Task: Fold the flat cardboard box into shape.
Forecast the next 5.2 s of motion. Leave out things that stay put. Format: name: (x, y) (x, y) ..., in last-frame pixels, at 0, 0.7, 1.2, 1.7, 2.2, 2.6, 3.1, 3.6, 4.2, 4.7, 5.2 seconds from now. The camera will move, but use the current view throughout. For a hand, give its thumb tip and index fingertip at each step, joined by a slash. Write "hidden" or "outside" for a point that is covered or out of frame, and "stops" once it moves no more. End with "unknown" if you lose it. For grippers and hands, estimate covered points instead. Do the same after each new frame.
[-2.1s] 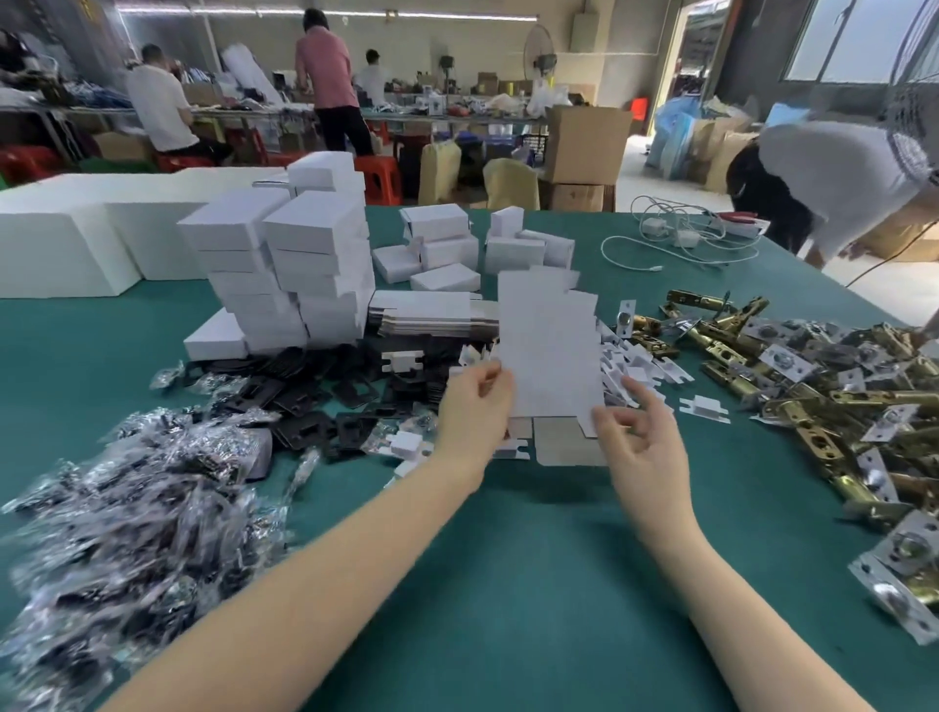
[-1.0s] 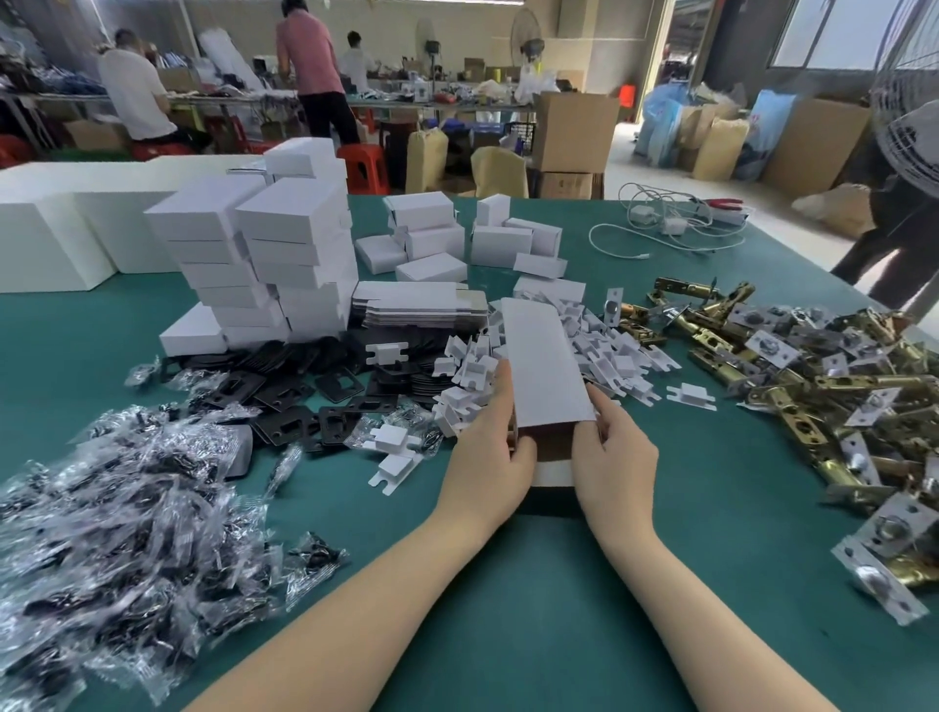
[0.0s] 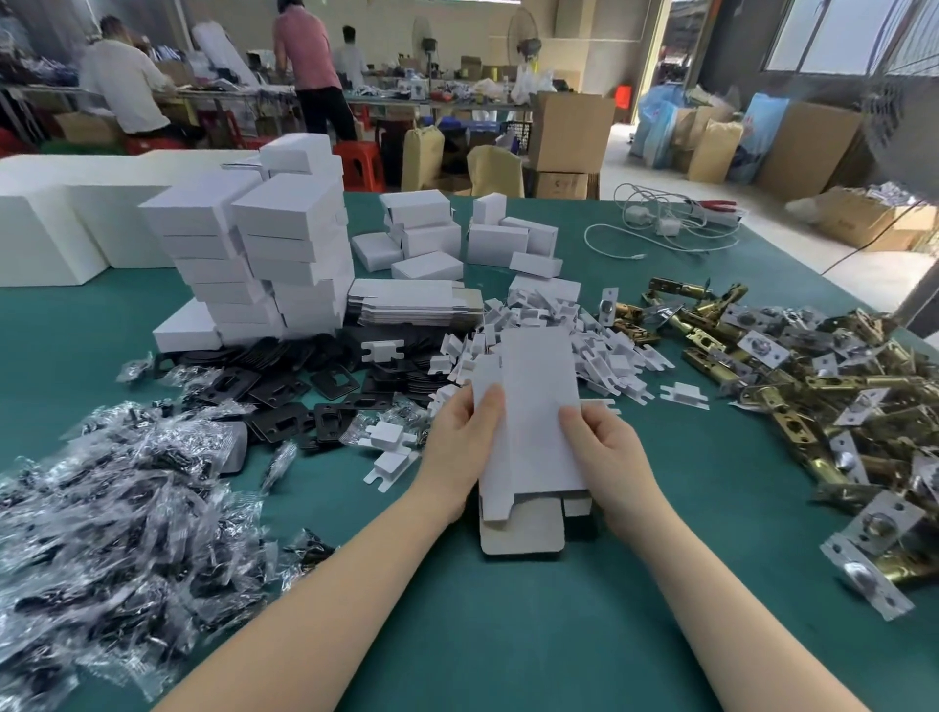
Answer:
white cardboard box: (530, 426) (549, 422) (534, 379) (531, 371) (540, 392) (535, 399) (527, 390) (536, 396) stops
left hand: (506, 394)/(512, 394) (506, 400)/(517, 382) (531, 417)/(485, 358) (511, 426)/(506, 363) (510, 427)/(519, 387) (509, 419)/(510, 395) (506, 412)/(505, 388) (511, 455)/(529, 398) (526, 442)/(518, 408) (527, 422)/(539, 403) (534, 432)/(537, 429)
right hand: (560, 407)/(553, 435) (594, 390)/(588, 433) (565, 403)/(579, 378) (559, 432)/(572, 366) (570, 427)/(571, 387) (539, 455)/(554, 405) (573, 431)/(550, 405) (548, 442)/(556, 407) (552, 441)/(554, 432) (562, 423)/(570, 398) (560, 402)/(578, 389)

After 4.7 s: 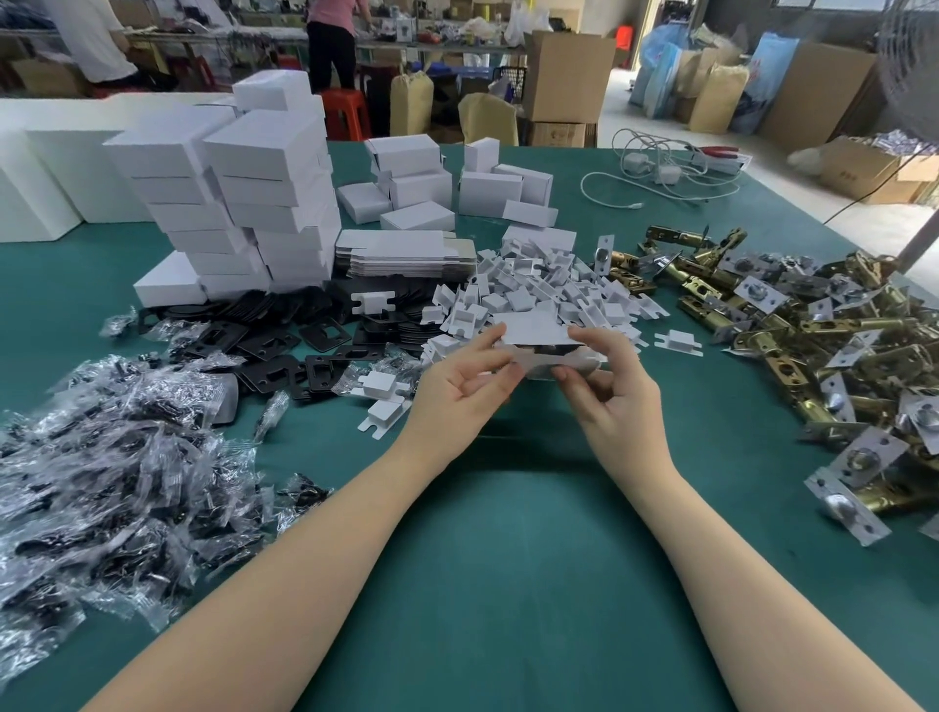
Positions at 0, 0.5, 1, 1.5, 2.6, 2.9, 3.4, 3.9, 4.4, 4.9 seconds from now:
white cardboard box: (536, 341) (534, 346) (530, 362) (527, 378) (525, 369) (528, 366) (528, 365) (519, 362) (519, 361) (526, 368)
left hand: (520, 367)/(532, 347) (527, 376)/(530, 374) (545, 406)/(526, 316) (550, 413)/(524, 333) (542, 406)/(509, 325) (544, 405)/(503, 320) (545, 401)/(503, 318) (541, 397)/(496, 315) (540, 392)/(490, 312) (543, 395)/(499, 317)
right hand: (555, 367)/(564, 341) (554, 346)/(571, 334) (570, 353)/(582, 304) (588, 333)/(577, 304) (571, 349)/(566, 306) (572, 341)/(569, 322) (581, 342)/(575, 312) (573, 350)/(575, 326) (562, 356)/(570, 325) (546, 366)/(556, 315)

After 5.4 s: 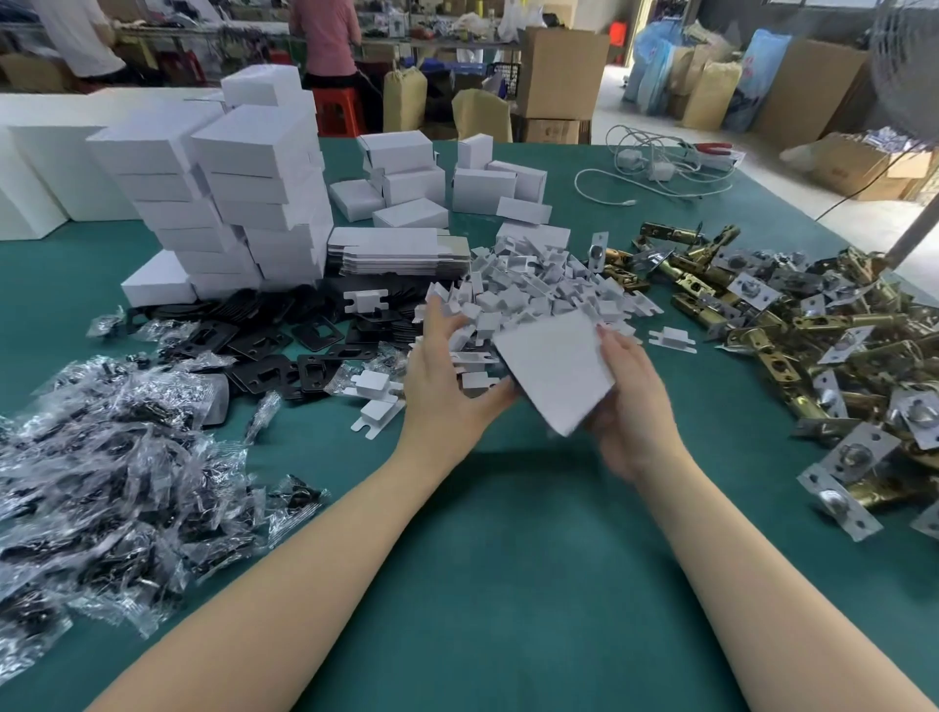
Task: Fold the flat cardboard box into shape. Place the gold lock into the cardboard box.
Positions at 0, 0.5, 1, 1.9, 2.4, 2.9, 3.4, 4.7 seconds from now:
white cardboard box: (556, 370) (538, 373) (532, 370) stops
gold lock latch: hidden hidden hidden (722, 296) (555, 260) hidden hidden hidden
left hand: (529, 377)/(442, 287) (539, 402)/(518, 362) (535, 406)/(520, 361) (520, 376)/(512, 337) stops
right hand: (584, 346)/(573, 345) (619, 331)/(613, 327) (796, 382)/(794, 381) (718, 267)/(735, 265) (560, 211)/(564, 197) (506, 320)/(517, 314) (575, 359)/(575, 357) (592, 389)/(592, 381)

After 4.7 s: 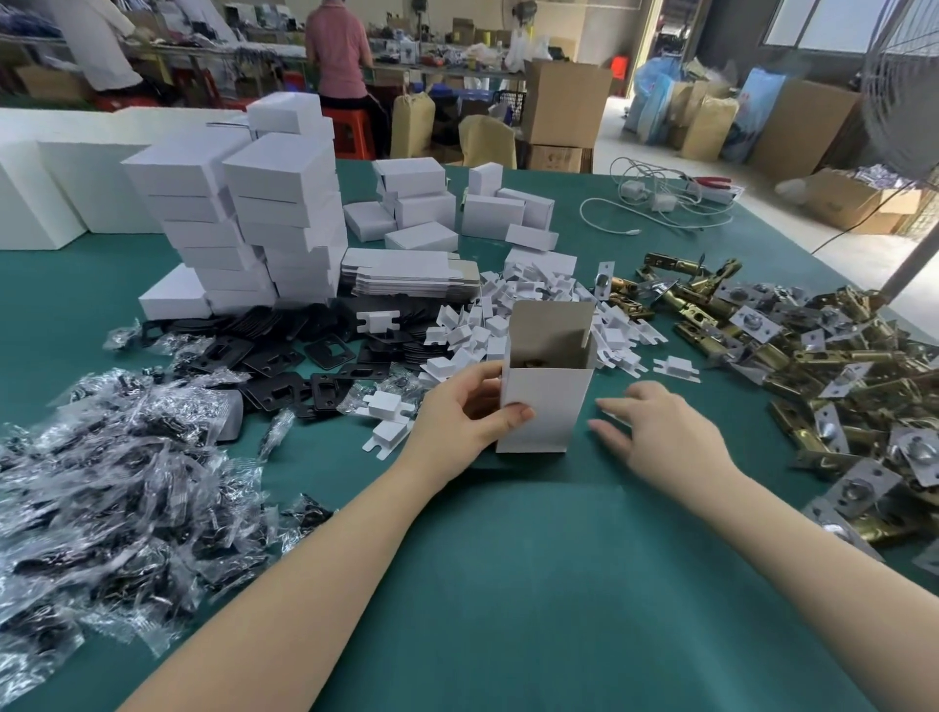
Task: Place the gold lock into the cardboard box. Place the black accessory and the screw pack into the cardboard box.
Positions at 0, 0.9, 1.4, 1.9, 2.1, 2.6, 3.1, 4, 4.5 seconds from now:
black strike plate: hidden hidden hidden hidden hidden (338, 292) (362, 300) (464, 261) (559, 334)
left hand: (526, 408)/(521, 365) (525, 409)/(521, 367) (388, 256)/(393, 264) (343, 361)/(311, 357) (332, 366)/(305, 343) (351, 300)/(347, 295) (365, 313)/(349, 283) (463, 262)/(462, 258) (554, 336)/(565, 321)
right hand: (598, 415)/(599, 407) (572, 364)/(571, 332) (531, 411)/(552, 380) (531, 410)/(551, 372) (533, 410)/(552, 370) (532, 407)/(552, 376) stops

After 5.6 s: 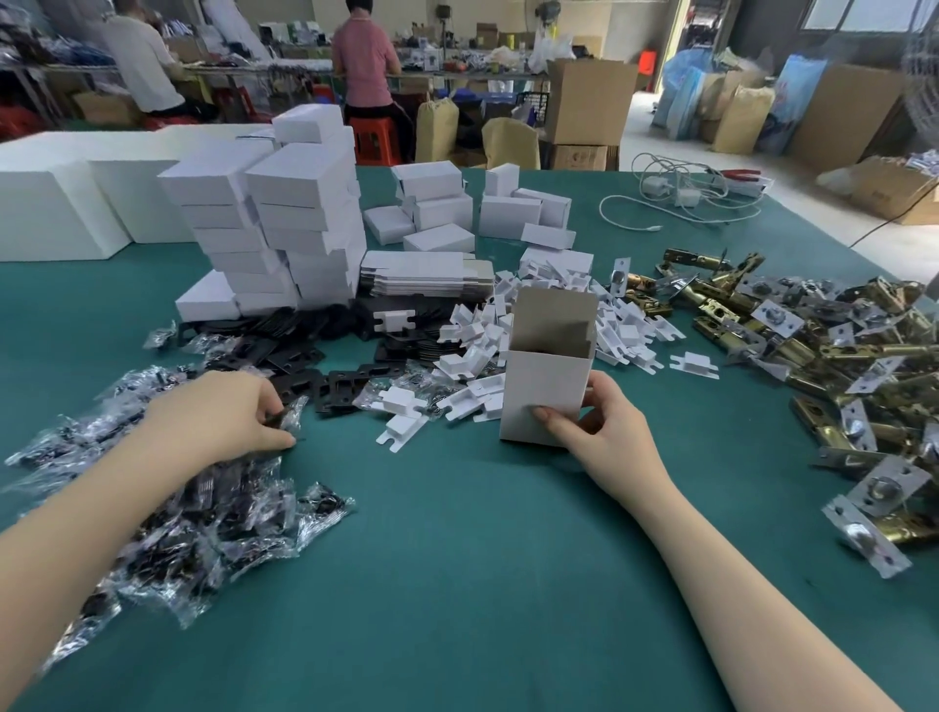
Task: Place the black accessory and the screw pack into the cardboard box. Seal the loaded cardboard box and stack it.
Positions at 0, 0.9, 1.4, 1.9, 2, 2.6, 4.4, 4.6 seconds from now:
white cardboard box: (546, 382) (545, 383) (554, 381) (531, 393) (530, 391) (536, 390) hidden (168, 274)
clear plastic screw pack: (292, 417) (540, 313) hidden hidden hidden hidden hidden hidden
left hand: (301, 436)/(283, 409) (545, 320)/(550, 307) (528, 346)/(548, 348) (499, 359)/(520, 343) (498, 351)/(521, 337) (523, 366)/(529, 353) unknown
right hand: (540, 409)/(555, 378) (539, 409)/(555, 374) (538, 408)/(553, 372) (568, 356)/(551, 352) (562, 343)/(568, 320) (563, 361)/(571, 354) (551, 406)/(546, 381) (548, 416)/(541, 395)

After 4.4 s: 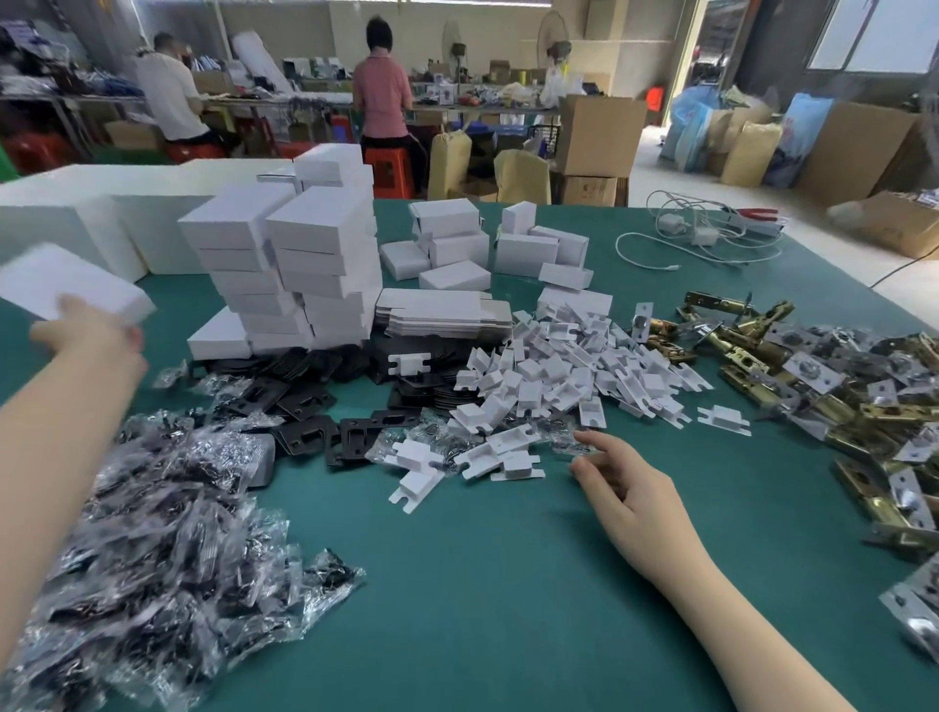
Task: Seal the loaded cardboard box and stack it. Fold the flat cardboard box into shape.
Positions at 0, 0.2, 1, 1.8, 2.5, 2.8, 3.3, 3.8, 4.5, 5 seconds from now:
white cardboard box: hidden (181, 315) (220, 320) stops
white cardboard box: hidden hidden (424, 298) (491, 198) (556, 404) (531, 384) (520, 375) (521, 390) (534, 397) (545, 419)
right hand: (575, 467)/(570, 441) (571, 476)/(565, 454) (567, 477)/(560, 461) (570, 461)/(564, 452) (574, 456)/(607, 405) (531, 456)/(559, 391) (543, 426)/(572, 382) (563, 440)/(557, 425) (580, 439)/(553, 431) (586, 422)/(556, 433)

